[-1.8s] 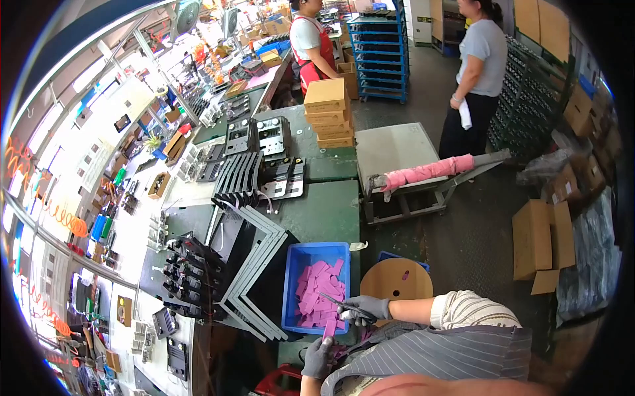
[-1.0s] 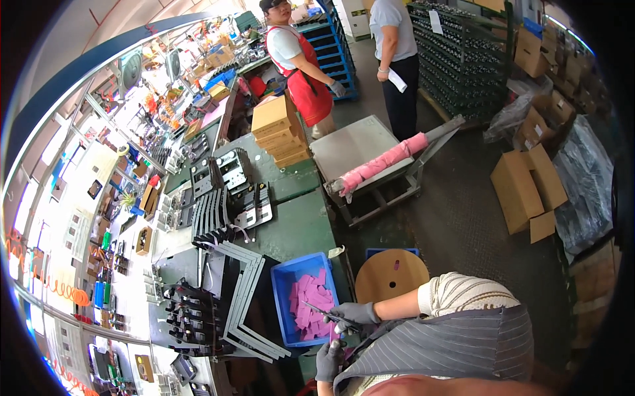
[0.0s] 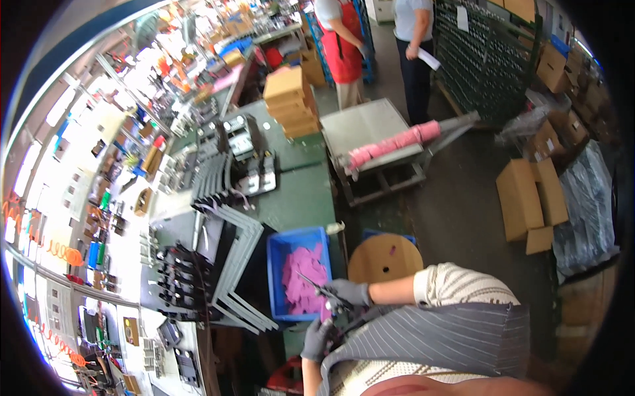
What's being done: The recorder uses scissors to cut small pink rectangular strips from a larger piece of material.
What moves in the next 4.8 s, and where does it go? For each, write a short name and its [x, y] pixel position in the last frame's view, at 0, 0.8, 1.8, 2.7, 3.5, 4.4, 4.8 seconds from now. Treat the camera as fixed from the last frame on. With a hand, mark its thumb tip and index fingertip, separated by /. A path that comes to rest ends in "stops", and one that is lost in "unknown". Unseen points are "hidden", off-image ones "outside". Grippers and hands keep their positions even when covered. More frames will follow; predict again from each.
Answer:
black-handled scissors: [325, 292] [311, 293] [315, 282] [344, 292] [337, 291] [341, 293] [345, 279]
bunch of long pink strips: [325, 312] [297, 324] [300, 319] [304, 298] [309, 298] [312, 300] [314, 315]
left hand: [333, 320]/[334, 323] [304, 333]/[314, 334] [303, 331]/[315, 330] [306, 313]/[321, 317] [311, 311]/[323, 316] [315, 310]/[325, 315] [317, 319]/[327, 324]
right hand: [328, 305]/[319, 295] [321, 304]/[311, 292] [318, 297]/[305, 289] [358, 307]/[338, 294] [341, 306]/[330, 298] [341, 303]/[339, 300] [347, 288]/[344, 289]

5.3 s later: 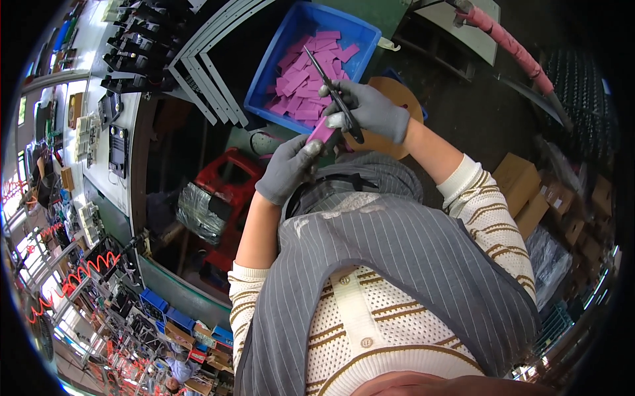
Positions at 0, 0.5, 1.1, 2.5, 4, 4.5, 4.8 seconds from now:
black-handled scissors: [336, 96] [351, 61] [351, 123] [328, 114] [356, 130] [352, 127] [352, 118]
bunch of long pink strips: [321, 132] [309, 103] [307, 104] [317, 136] [310, 110] stops
left hand: [319, 142]/[325, 151] [304, 129]/[312, 139] [303, 127]/[314, 136] [322, 150]/[330, 146] [304, 132]/[312, 145] [308, 130]/[313, 143] [309, 118]/[314, 131]
right hand: [333, 121]/[326, 100] [348, 84]/[331, 59] [356, 158]/[336, 118] [324, 136]/[315, 110] [357, 164]/[335, 125] [348, 150]/[336, 127] [348, 128]/[345, 129]

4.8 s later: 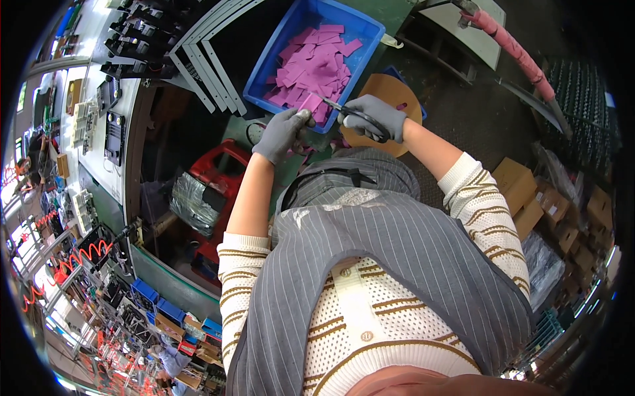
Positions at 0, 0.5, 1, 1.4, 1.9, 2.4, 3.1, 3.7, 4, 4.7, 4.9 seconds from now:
black-handled scissors: [351, 113] [343, 105] [372, 87] [356, 119] [351, 118] [350, 118] [351, 95] [358, 132] [351, 126] [350, 118] [356, 112]
bunch of long pink strips: [310, 105] [329, 127] [303, 98] [313, 101] [314, 102] [314, 107] [326, 127] [305, 101] [312, 105] [314, 105] [307, 113]
left hand: [309, 111]/[313, 124] [330, 136]/[332, 147] [293, 123]/[303, 136] [304, 124]/[312, 136] [307, 125]/[313, 136] [311, 118]/[315, 130] [328, 138]/[331, 145] [298, 123]/[306, 135] [304, 124]/[312, 137] [311, 116]/[316, 130] [306, 120]/[309, 131]
right hand: [347, 122]/[344, 123] [340, 128]/[331, 106] [374, 110]/[354, 76] [360, 161]/[340, 116] [355, 155]/[335, 113] [347, 128]/[343, 125] [341, 114]/[333, 94] [361, 167]/[343, 122] [352, 165]/[333, 117] [350, 132]/[345, 132] [354, 124]/[350, 122]

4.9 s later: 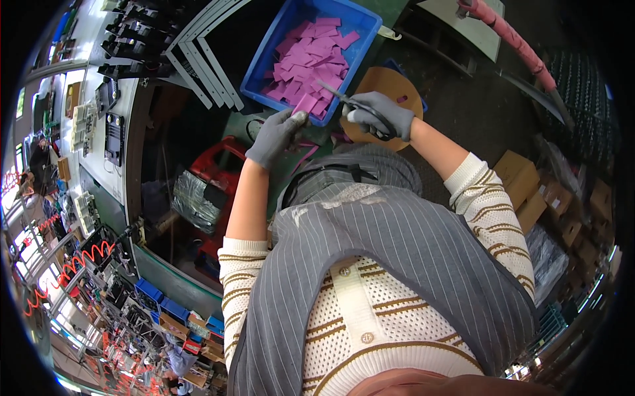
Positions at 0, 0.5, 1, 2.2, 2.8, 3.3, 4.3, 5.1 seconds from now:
black-handled scissors: [355, 104] [347, 87] [359, 51] [352, 104] [380, 106] [289, 112] [344, 111] [346, 107]
bunch of long pink strips: [305, 106] [324, 122] [305, 90] [299, 102] [139, 258] [275, 143] [295, 93] [305, 105]
left hand: [304, 113]/[308, 124] [324, 138]/[329, 138] [302, 117]/[312, 126] [305, 109]/[309, 119] [94, 293]/[105, 297] [283, 156]/[294, 145] [286, 116]/[298, 128] [301, 115]/[306, 127]
right hand: [353, 116]/[349, 115] [340, 115]/[332, 89] [353, 85]/[341, 53] [346, 116]/[347, 119] [370, 121]/[367, 107] [286, 150]/[274, 110] [351, 153]/[329, 106] [342, 117]/[343, 120]

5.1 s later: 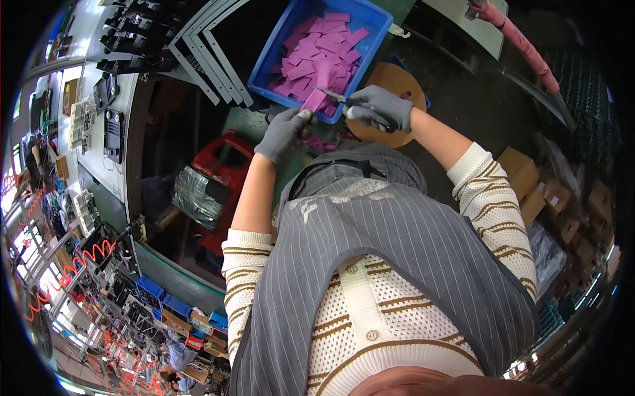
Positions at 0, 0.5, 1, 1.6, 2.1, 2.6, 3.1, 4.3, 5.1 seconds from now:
black-handled scissors: [355, 104] [401, 101] [386, 166] [342, 135] [315, 123] [348, 70] [382, 98] [360, 104] [368, 67]
bunch of long pink strips: [314, 101] [163, 172] [112, 259] [221, 181] [306, 149] [319, 124] [288, 92] [319, 84] [325, 101]
left hand: [309, 111]/[314, 124] [167, 179]/[178, 172] [71, 301]/[69, 304] [225, 208]/[235, 202] [304, 161]/[310, 165] [309, 151]/[320, 154] [283, 120]/[296, 132] [312, 106]/[320, 121] [327, 105]/[333, 114]
right hand: [351, 114]/[352, 116] [395, 99]/[388, 98] [378, 168]/[380, 164] [339, 141]/[327, 127] [312, 152]/[297, 118] [332, 105]/[329, 68] [397, 123]/[361, 89] [354, 116]/[343, 100] [361, 72]/[353, 64]

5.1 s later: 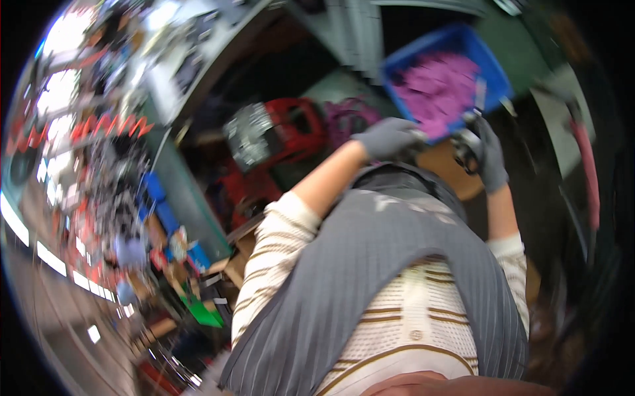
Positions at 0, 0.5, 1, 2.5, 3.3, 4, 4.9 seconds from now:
black-handled scissors: [472, 127] [497, 120] [470, 166] [473, 138] [479, 172] [457, 158] [471, 143]
bunch of long pink strips: [425, 132] [442, 142] [418, 106] [411, 132] [426, 109] [432, 128] [405, 126]
left hand: [426, 137]/[424, 146] [423, 158]/[424, 164] [399, 131]/[399, 144] [404, 139]/[401, 151] [403, 133]/[404, 146] [414, 145]/[409, 156] [399, 138]/[395, 149]
right hand: [466, 128]/[462, 116] [473, 127]/[478, 102] [462, 202]/[456, 149] [463, 147]/[460, 133] [474, 209]/[462, 149] [450, 176]/[440, 146] [462, 151]/[459, 143]

